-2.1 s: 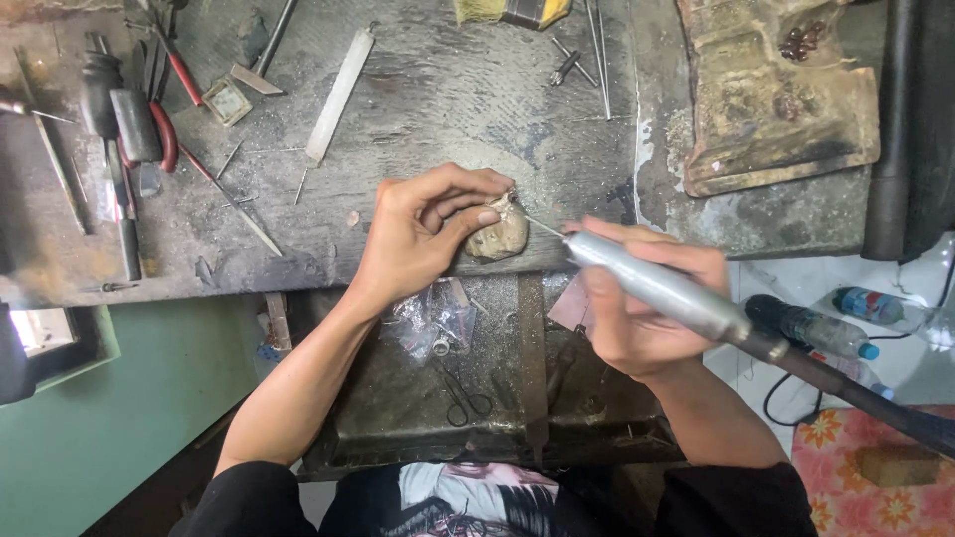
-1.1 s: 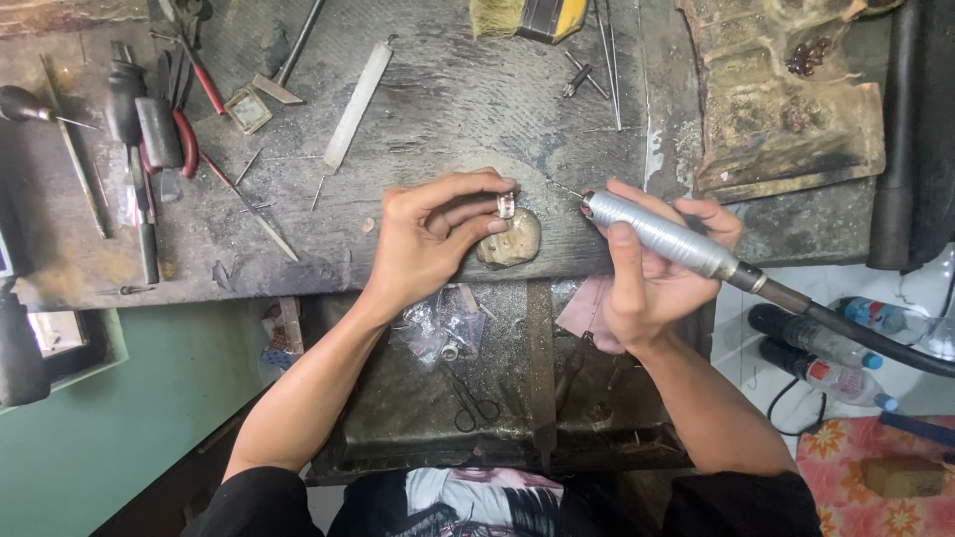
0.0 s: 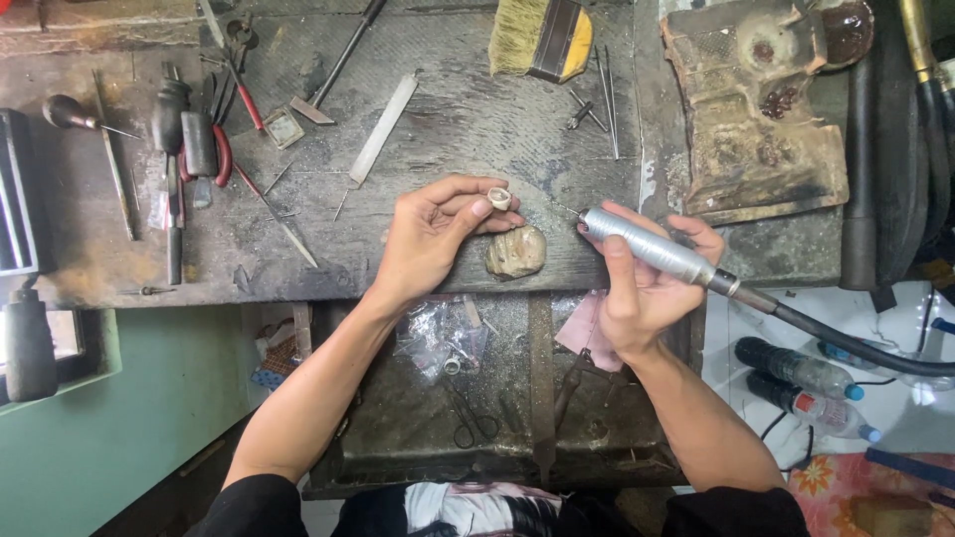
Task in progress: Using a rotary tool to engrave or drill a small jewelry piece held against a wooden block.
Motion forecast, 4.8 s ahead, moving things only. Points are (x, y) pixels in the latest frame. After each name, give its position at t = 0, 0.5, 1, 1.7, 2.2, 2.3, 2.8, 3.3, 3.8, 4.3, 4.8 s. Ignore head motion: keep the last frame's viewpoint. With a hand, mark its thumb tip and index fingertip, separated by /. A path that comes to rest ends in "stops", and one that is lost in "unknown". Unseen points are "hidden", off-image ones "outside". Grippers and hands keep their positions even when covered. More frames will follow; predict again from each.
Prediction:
silver rotary tool handpiece: (648, 248) (648, 243) (650, 244) (652, 248) (631, 282) (630, 283) stops
silver ring: (498, 198) (504, 206) (509, 212) (519, 224) stops
left hand: (487, 202)/(502, 180) (499, 220)/(503, 186) (508, 231)/(504, 186) (513, 234)/(520, 214) (517, 230)/(525, 224) (517, 231)/(524, 225) (517, 230)/(525, 223) (518, 228)/(525, 226) (519, 231)/(521, 236) stops
right hand: (605, 231)/(666, 213) (617, 232)/(685, 218) (625, 232)/(687, 217) (631, 236)/(655, 220) (605, 267)/(646, 253) (606, 267)/(644, 255) (599, 273)/(633, 263) (600, 268)/(631, 258) (585, 260)/(617, 253) (582, 262)/(607, 250) (578, 261)/(606, 249)

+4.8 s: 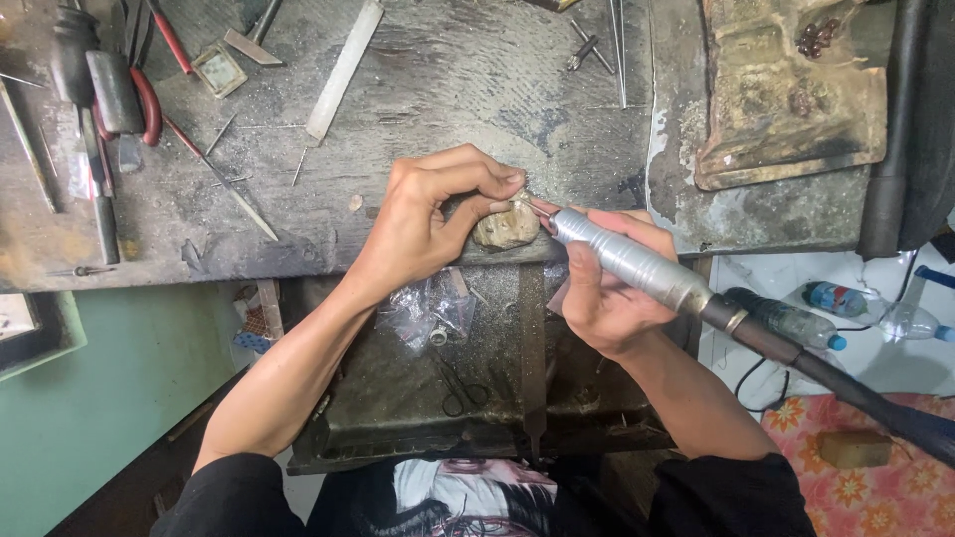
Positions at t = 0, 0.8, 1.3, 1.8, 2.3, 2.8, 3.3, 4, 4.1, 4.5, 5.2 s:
silver rotary tool handpiece: (630, 261) (629, 261) (664, 263) (652, 252) (665, 240) (670, 225) (651, 256) (631, 265) (630, 265) (618, 275) (617, 272)
silver ring: (518, 194) (518, 193) (511, 183) (502, 184) (500, 183) (500, 184) (514, 189) stops
left hand: (509, 199)/(511, 207) (510, 203)/(513, 203) (507, 194)/(520, 167) (507, 198)/(509, 161) (504, 200)/(503, 165) (500, 198)/(507, 167) (509, 200)/(517, 184) (509, 200)/(510, 197) (509, 197)/(510, 197) (505, 197)/(512, 203) (505, 194)/(502, 205)
right hand: (578, 233)/(611, 220) (572, 233)/(596, 219) (612, 240)/(637, 215) (604, 239)/(635, 210) (611, 227)/(680, 200) (669, 226)/(713, 192) (629, 256)/(669, 245) (609, 264)/(655, 257) (608, 264)/(652, 256) (581, 271)/(637, 264) (572, 263)/(627, 245)

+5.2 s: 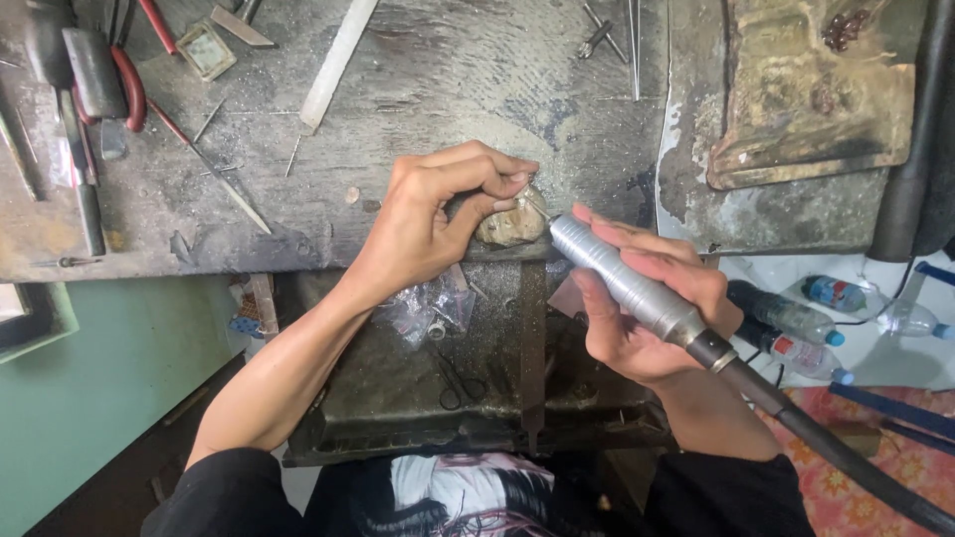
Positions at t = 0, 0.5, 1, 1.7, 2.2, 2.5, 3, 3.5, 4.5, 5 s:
silver rotary tool handpiece: (627, 280) (674, 285) (645, 278) (626, 284) (625, 284) (621, 283) (627, 283) (704, 268) (677, 248) (679, 241)
silver ring: (522, 186) (525, 188) (523, 189) (526, 190) (526, 193) (524, 193) (528, 189) (517, 184) (509, 182) (490, 172)
left hand: (509, 192)/(506, 204) (512, 190)/(508, 204) (518, 198)/(529, 187) (517, 195)/(511, 206) (516, 196)/(513, 205) (517, 196)/(514, 205) (519, 198)/(516, 204) (515, 199)/(533, 164) (509, 198)/(512, 166) (491, 192)/(497, 146)
right hand: (579, 269)/(638, 253) (640, 277)/(695, 272) (611, 273)/(660, 265) (579, 277)/(637, 263) (574, 264)/(630, 257) (568, 266)/(613, 252) (572, 267)/(620, 251) (674, 256)/(725, 242) (651, 243)/(695, 233) (652, 225)/(688, 218)

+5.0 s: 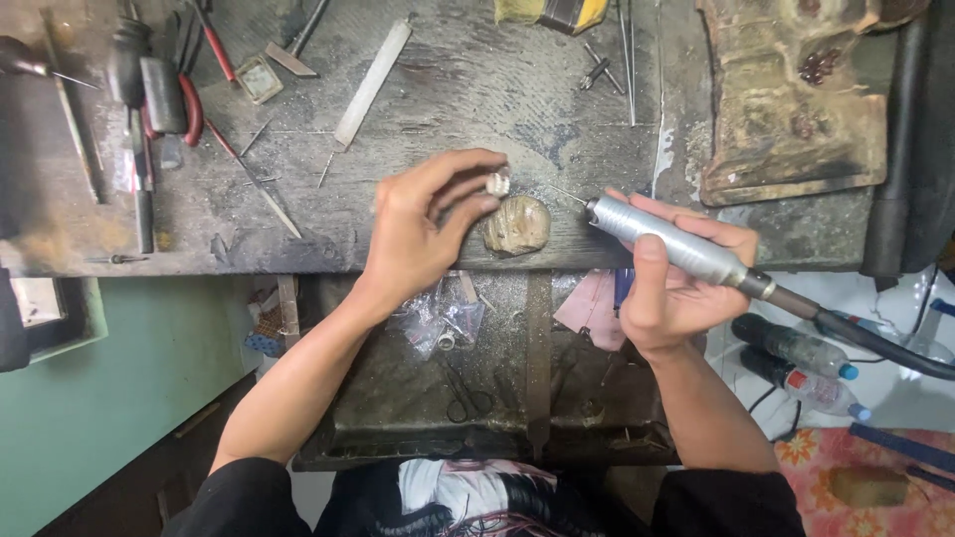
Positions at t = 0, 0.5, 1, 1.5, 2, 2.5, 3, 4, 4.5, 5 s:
silver rotary tool handpiece: (667, 242) (674, 247) (640, 272) (658, 258) (677, 245) (677, 239) (675, 237) (651, 259) (644, 263) (642, 263)
silver ring: (498, 183) (476, 185) (476, 185) (476, 185) (511, 186) (506, 182) (513, 187) (534, 200) stops
white wax candle stick: (372, 82) (370, 79) (512, 209) (409, 129) (342, 85) stops
left hand: (498, 200)/(504, 158) (399, 123)/(362, 74) (496, 236)/(500, 223) (455, 185)/(433, 146) (517, 196)/(524, 154) (500, 193)/(516, 152) (508, 205)/(514, 157) (527, 205)/(537, 198) (529, 207)/(535, 205) (530, 207)/(534, 207)
right hand: (641, 226)/(675, 222) (646, 233)/(682, 225) (606, 265)/(645, 254) (630, 250)/(666, 238) (650, 235)/(684, 227) (657, 228)/(689, 221) (656, 227)/(690, 220) (608, 246)/(665, 241) (588, 243)/(647, 236) (582, 245)/(637, 237)

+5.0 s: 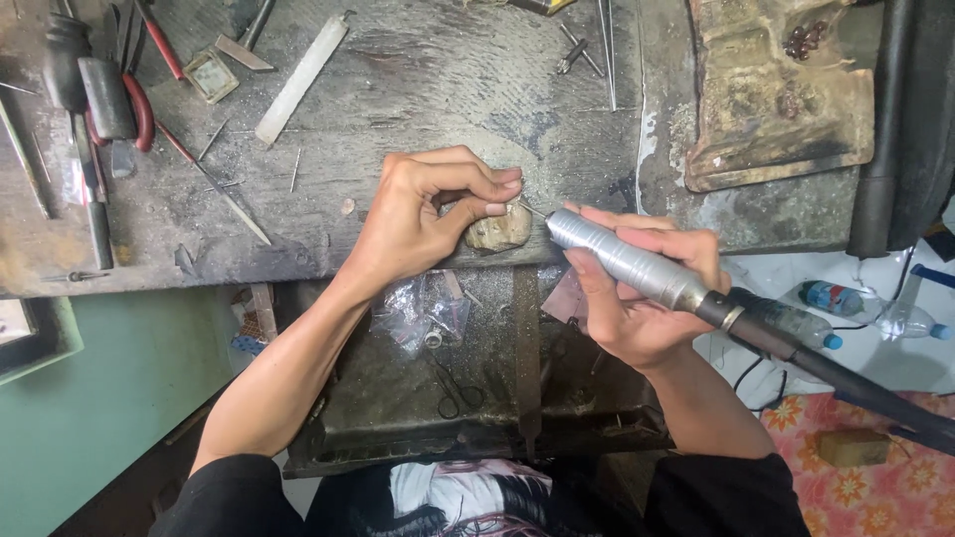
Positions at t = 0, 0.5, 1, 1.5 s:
silver rotary tool handpiece: (627, 261) (630, 257) (632, 256) (689, 267)
right hand: (564, 244)/(621, 233) (571, 241)/(621, 224) (569, 241)/(617, 225) (630, 242)/(692, 234)

